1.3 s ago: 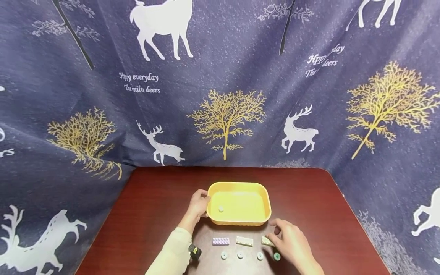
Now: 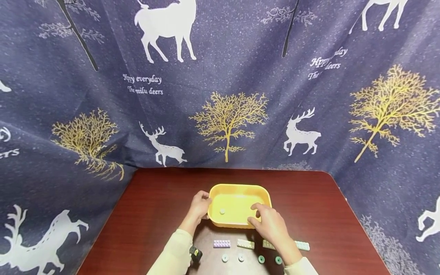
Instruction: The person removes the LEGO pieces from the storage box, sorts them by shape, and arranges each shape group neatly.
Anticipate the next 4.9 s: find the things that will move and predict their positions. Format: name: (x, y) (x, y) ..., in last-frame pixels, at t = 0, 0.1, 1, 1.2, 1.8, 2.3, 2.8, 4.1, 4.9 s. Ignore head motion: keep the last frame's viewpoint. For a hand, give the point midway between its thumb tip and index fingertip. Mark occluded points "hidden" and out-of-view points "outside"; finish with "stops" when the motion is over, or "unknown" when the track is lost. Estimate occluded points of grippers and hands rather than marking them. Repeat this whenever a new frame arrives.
small round mint-green LEGO piece: (222, 212) (222, 212) (222, 212) (222, 212) (222, 212) hidden hidden (229, 204) (247, 205)
right hand: (249, 215) (247, 215) (238, 208) (234, 207) (225, 206) (221, 207) (221, 211) (226, 205) (244, 208)

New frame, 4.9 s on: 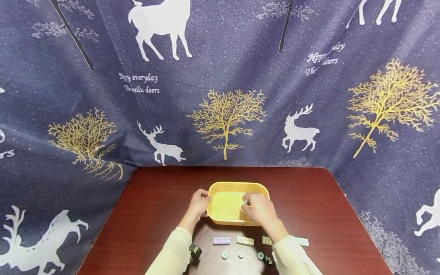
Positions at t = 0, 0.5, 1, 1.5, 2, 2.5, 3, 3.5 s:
small round mint-green LEGO piece: (245, 202) (261, 206) (268, 214) (278, 224) (287, 236) (289, 243) (289, 250) (291, 253)
right hand: (243, 205) (258, 210) (267, 218) (275, 227) (284, 240) (286, 248) (287, 254) (289, 257)

